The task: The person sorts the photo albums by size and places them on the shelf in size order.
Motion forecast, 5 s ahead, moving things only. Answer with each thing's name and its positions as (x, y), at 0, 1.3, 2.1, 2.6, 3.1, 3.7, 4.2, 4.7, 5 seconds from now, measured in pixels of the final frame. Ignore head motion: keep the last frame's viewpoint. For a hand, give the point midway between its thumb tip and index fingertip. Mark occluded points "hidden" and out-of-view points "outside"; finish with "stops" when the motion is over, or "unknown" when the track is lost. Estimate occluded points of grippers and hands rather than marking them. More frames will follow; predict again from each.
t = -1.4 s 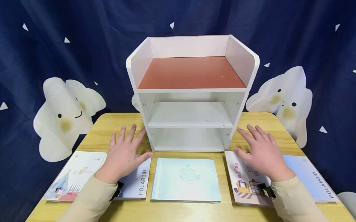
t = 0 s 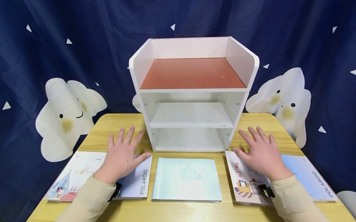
stack of light blue whale albums: (187, 179) (187, 179) (186, 176) (187, 169) (189, 164) (191, 150) (192, 133) (192, 127) (192, 125)
left hand: (145, 142) (158, 156) (159, 157) (164, 162) (163, 159) (162, 147) (164, 134) (164, 131) (164, 130)
right hand: (237, 140) (212, 161) (211, 159) (211, 161) (218, 155) (220, 137) (219, 123) (224, 124) (200, 150)

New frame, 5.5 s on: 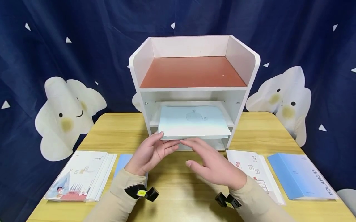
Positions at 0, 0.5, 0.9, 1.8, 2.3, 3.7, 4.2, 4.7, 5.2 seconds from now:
stack of light blue whale albums: (193, 121) (193, 117) (193, 116) (192, 111) stops
stack of blue Polaroid albums: (123, 163) (123, 163) (123, 163) (123, 163) (123, 163) (123, 163) (123, 163) (123, 163) (141, 171)
left hand: (167, 131) (169, 140) (169, 140) (174, 145) (173, 143) (164, 141) (147, 147) (125, 155) (123, 161)
right hand: (182, 152) (184, 146) (206, 140) (205, 146) (203, 144) (195, 157) (186, 169) (181, 168) (178, 172)

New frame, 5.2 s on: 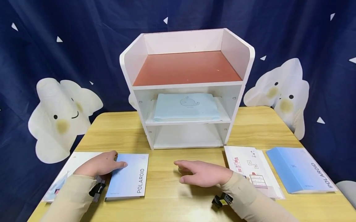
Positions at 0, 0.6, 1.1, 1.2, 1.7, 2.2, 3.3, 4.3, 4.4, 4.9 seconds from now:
stack of blue Polaroid albums: (128, 176) (144, 176) (162, 176) (162, 175) (162, 172) (165, 171) (166, 158) (167, 153) (167, 152) (168, 146)
left hand: (120, 161) (137, 161) (157, 162) (158, 160) (159, 159) (159, 161) (157, 152) stops
right hand: (175, 171) (175, 171) (178, 171) (177, 170) (174, 165) (175, 162) (177, 160) (162, 185) (160, 184) (158, 174)

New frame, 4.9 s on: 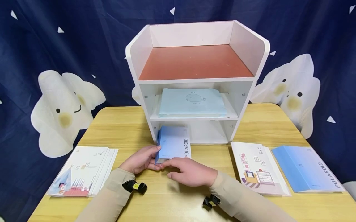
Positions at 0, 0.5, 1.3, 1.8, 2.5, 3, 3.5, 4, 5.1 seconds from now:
stack of blue Polaroid albums: (174, 144) (174, 138) (174, 135) (174, 132) stops
stack of white albums with living room illustration: (258, 168) (258, 168) (258, 168) (258, 168) (258, 168) (258, 168) (257, 171) (235, 173) (191, 173)
left hand: (160, 150) (156, 152) (160, 156) (161, 151) (161, 152) (161, 152) (163, 153) (166, 154) (169, 160)
right hand: (163, 171) (167, 166) (177, 159) (174, 156) (193, 158) (244, 159) (242, 165) (220, 167) (179, 165)

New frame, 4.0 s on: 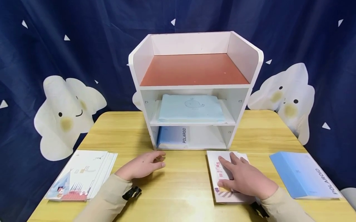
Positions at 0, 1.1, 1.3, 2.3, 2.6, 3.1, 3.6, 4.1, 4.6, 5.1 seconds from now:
stack of white albums with living room illustration: (231, 176) (188, 176) (188, 175) (185, 171) (189, 171) (194, 166) (194, 149) (185, 114) (174, 92) (172, 89)
left hand: (164, 158) (167, 164) (168, 166) (170, 166) (174, 165) (178, 167) (173, 150) (158, 113) (145, 91) (146, 90)
right hand: (218, 172) (177, 169) (181, 168) (212, 161) (204, 160) (207, 160) (210, 141) (213, 103) (213, 83) (177, 125)

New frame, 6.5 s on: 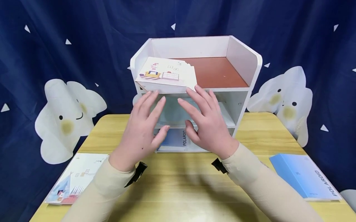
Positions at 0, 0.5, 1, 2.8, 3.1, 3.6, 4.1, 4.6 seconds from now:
stack of white albums with blue tent illustration: (76, 176) (76, 176) (76, 176) (87, 177) (91, 177) (122, 177) (157, 178) (184, 179)
left hand: (164, 113) (167, 109) (165, 111) (96, 161) (101, 162) (129, 161) (162, 162) (185, 162)
right hand: (183, 109) (184, 108) (184, 110) (203, 164) stops

